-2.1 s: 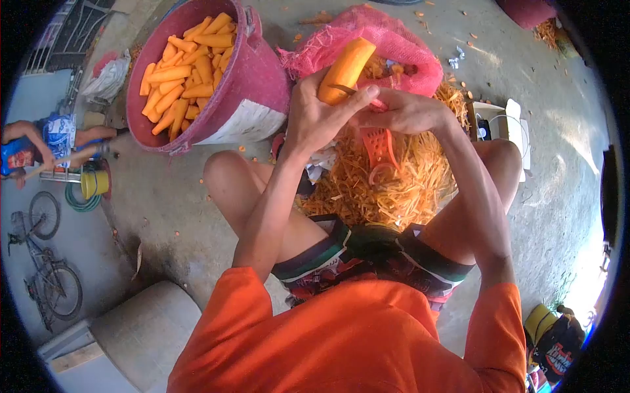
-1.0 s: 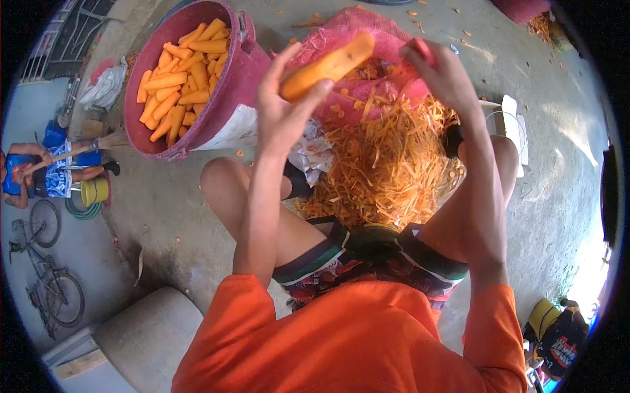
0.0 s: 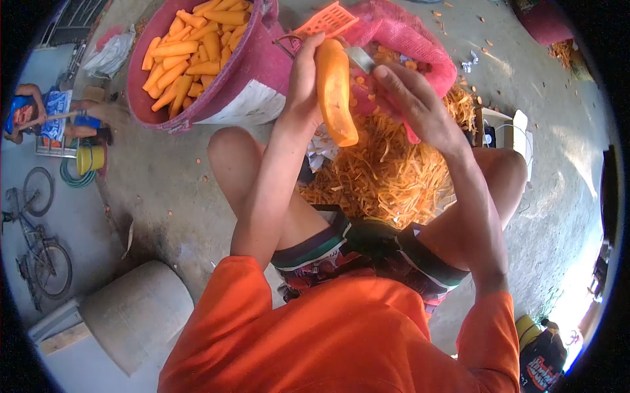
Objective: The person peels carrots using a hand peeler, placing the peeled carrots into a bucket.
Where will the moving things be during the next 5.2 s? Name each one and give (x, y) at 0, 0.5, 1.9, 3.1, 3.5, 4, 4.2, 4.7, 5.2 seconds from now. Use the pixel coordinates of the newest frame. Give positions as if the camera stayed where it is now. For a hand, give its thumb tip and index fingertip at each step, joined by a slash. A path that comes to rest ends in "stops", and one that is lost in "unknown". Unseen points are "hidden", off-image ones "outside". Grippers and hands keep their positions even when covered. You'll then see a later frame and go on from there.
large curved carrot: (335, 91) (333, 93) (330, 91) (318, 80) (329, 81) (326, 87) (325, 87) (330, 84) (359, 78)
red-handled knife: (382, 81) (356, 79) (350, 77) (359, 99) (353, 69) (344, 109) (339, 128) (390, 67) (374, 70)
left hand: (320, 32)/(346, 41) (316, 35)/(342, 41) (328, 33)/(348, 41) (313, 27)/(334, 39) (322, 27)/(346, 39) (324, 33)/(346, 49) (326, 32)/(347, 48) (308, 28)/(343, 28) (326, 37)/(352, 37)
right hand: (378, 78)/(370, 76) (341, 158)/(358, 78) (335, 154)/(356, 91) (340, 147)/(369, 114) (335, 145)/(354, 68) (331, 150)/(346, 122) (328, 154)/(350, 140) (368, 91)/(387, 92) (357, 106)/(383, 84)

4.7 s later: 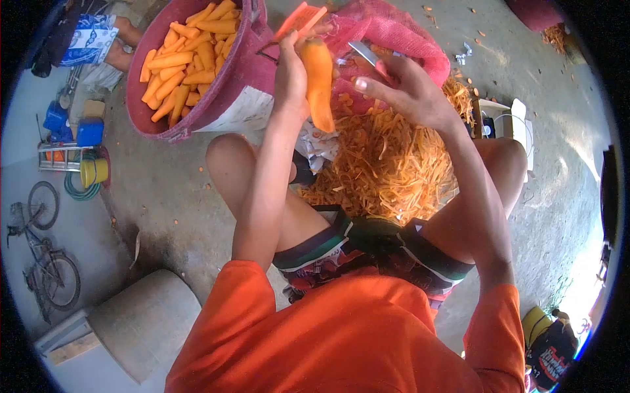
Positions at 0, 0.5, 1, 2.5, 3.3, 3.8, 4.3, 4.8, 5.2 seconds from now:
large curved carrot: (319, 84) (345, 77) (345, 67) (181, 53) hidden hidden hidden hidden hidden
slender carrot: hidden hidden hidden hidden hidden (374, 53) (342, 50) (340, 85) (333, 87)
red-handled knife: (375, 63) (359, 67) (361, 61) (486, 36) (477, 65) (478, 67) (384, 50) (392, 56) (413, 62)
orange peeler with grater handle: (296, 26) (310, 30) (310, 36) (456, 55) (475, 71) (477, 73) (398, 62) (384, 74) (373, 85)
left hand: (293, 32)/(328, 29) (309, 39)/(336, 37) (315, 45)/(328, 62) (192, 53)/(184, 64) (358, 40)/(363, 39) (378, 53)/(378, 46) (353, 49)/(344, 40) (347, 81)/(339, 66) (329, 50)/(346, 52)
right hand: (354, 88)/(375, 88) (344, 104)/(371, 81) (344, 80)/(374, 80) (470, 43)/(466, 42) (485, 72)/(483, 64) (484, 74)/(482, 64) (396, 60)/(391, 51) (388, 59)/(387, 54) (378, 83)/(378, 64)

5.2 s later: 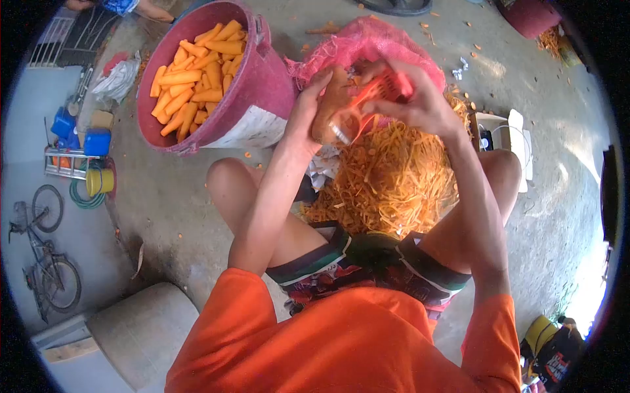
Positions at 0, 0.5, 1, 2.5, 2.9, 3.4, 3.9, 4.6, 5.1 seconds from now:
slender carrot: (330, 106) (330, 110) (332, 117) (334, 114) (343, 114) (344, 115) (343, 116) (338, 116) (337, 157)
red-handled knife: (401, 80) (389, 79) (420, 36) (388, 92) (428, 45) (411, 67) (396, 91) (439, 43) (424, 49)
orange peeler with grater handle: (364, 103) (359, 93) (384, 70) (359, 110) (391, 68) (375, 83) (362, 114) (392, 65) (383, 72)
left hand: (326, 72)/(342, 73) (329, 75)/(341, 75) (337, 81)/(348, 84) (338, 76)/(353, 79) (342, 81)/(358, 82) (350, 83)/(365, 84) (350, 82)/(366, 80) (338, 83)/(357, 84) (334, 89)/(350, 98)
right hand: (369, 101)/(369, 83) (372, 89)/(368, 70) (385, 72)/(383, 53) (370, 100)/(366, 78) (388, 80)/(387, 57) (388, 78)/(388, 65) (379, 97)/(376, 75) (389, 76)/(389, 62) (387, 71)/(384, 64)

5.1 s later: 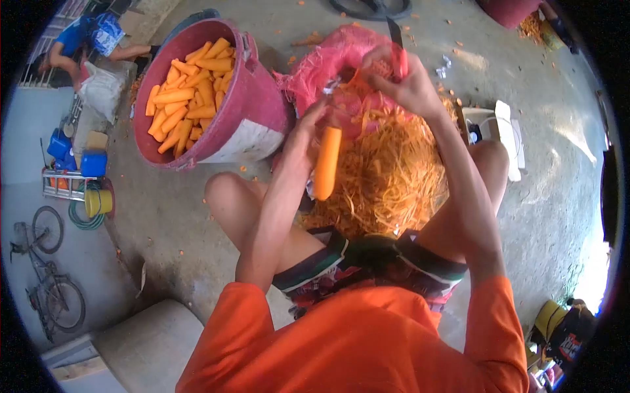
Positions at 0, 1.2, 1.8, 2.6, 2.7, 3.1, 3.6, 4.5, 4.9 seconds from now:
slender carrot: (328, 162) (331, 111) (326, 125) (326, 127) (325, 128) (311, 98) (325, 94) (187, 91) (187, 91)
red-handled knife: (399, 52) (399, 72) (402, 45) (389, 69) (419, 38) (415, 64) (352, 90) (427, 57) (434, 56)
orange peeler with grater handle: (362, 78) (370, 94) (370, 70) (357, 85) (389, 59) (397, 84) (353, 114) (427, 85) (432, 80)
left hand: (319, 98)/(336, 105) (338, 90)/(344, 88) (329, 94)/(338, 94) (326, 87)/(339, 93) (331, 93)/(344, 104) (298, 87)/(303, 79) (340, 91)/(327, 85) (342, 81)/(343, 79) (343, 71)/(343, 66)
right hand: (366, 77)/(363, 70) (379, 88)/(378, 66) (375, 76)/(370, 61) (373, 86)/(369, 71) (389, 62)/(388, 51) (400, 76)/(401, 61) (352, 105)/(351, 88) (426, 76)/(427, 63) (434, 73)/(436, 59)

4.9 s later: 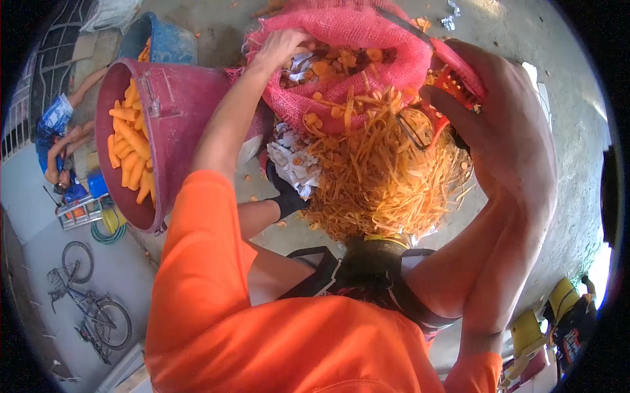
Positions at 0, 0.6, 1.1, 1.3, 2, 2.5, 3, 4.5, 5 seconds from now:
thick tapered carrot: hidden (241, 175) (232, 249) (227, 211) (252, 217) (253, 218) (255, 226) (244, 236) (245, 229)
red-handled knife: (441, 51) (349, 135) (351, 93) (356, 94) (361, 65) (375, 70) (336, 120) (336, 155) (363, 106)
orange peeler with grater handle: (436, 107) (345, 184) (355, 135) (327, 142) (289, 137) (304, 135) (277, 162) (274, 188) (273, 167)
left hand: (308, 50)/(308, 41) (229, 144)/(245, 96) (225, 221)/(236, 178) (204, 167)/(229, 134) (238, 170)/(256, 148) (239, 169)/(260, 150) (243, 180)/(266, 159) (233, 186)/(259, 172) (230, 179)/(255, 162)
right hand: (442, 94)/(447, 54) (350, 164)/(347, 128) (340, 120)/(346, 90) (321, 158)/(322, 124) (298, 155)/(284, 122) (304, 149)/(292, 123) (292, 170)/(283, 150) (288, 189)/(275, 164) (281, 185)/(267, 155)

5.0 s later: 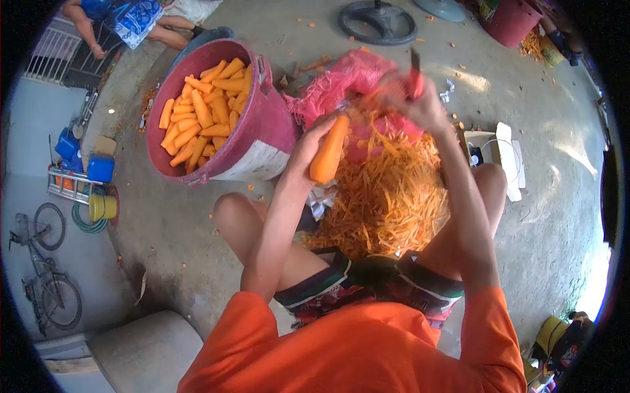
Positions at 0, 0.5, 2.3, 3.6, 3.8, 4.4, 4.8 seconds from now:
thick tapered carrot: (330, 149) (330, 149) hidden hidden (329, 320) (311, 304) (258, 219)
red-handled knife: (415, 77) (414, 76) hidden hidden hidden hidden (417, 107)
orange peeler with grater handle: (374, 100) (377, 100) hidden hidden hidden hidden (371, 126)
left hand: (331, 116)/(343, 117) (333, 116)/(348, 118) (363, 226)/(338, 237) (323, 296)/(307, 289) (317, 310)/(304, 308) (305, 302)/(297, 300) (231, 174)/(261, 155)
right hand: (375, 110)/(373, 94) (376, 107)/(374, 91) (409, 88)/(412, 74) (397, 166)/(403, 158) (390, 169)/(396, 162) (388, 163)/(391, 156) (378, 103)/(381, 83)

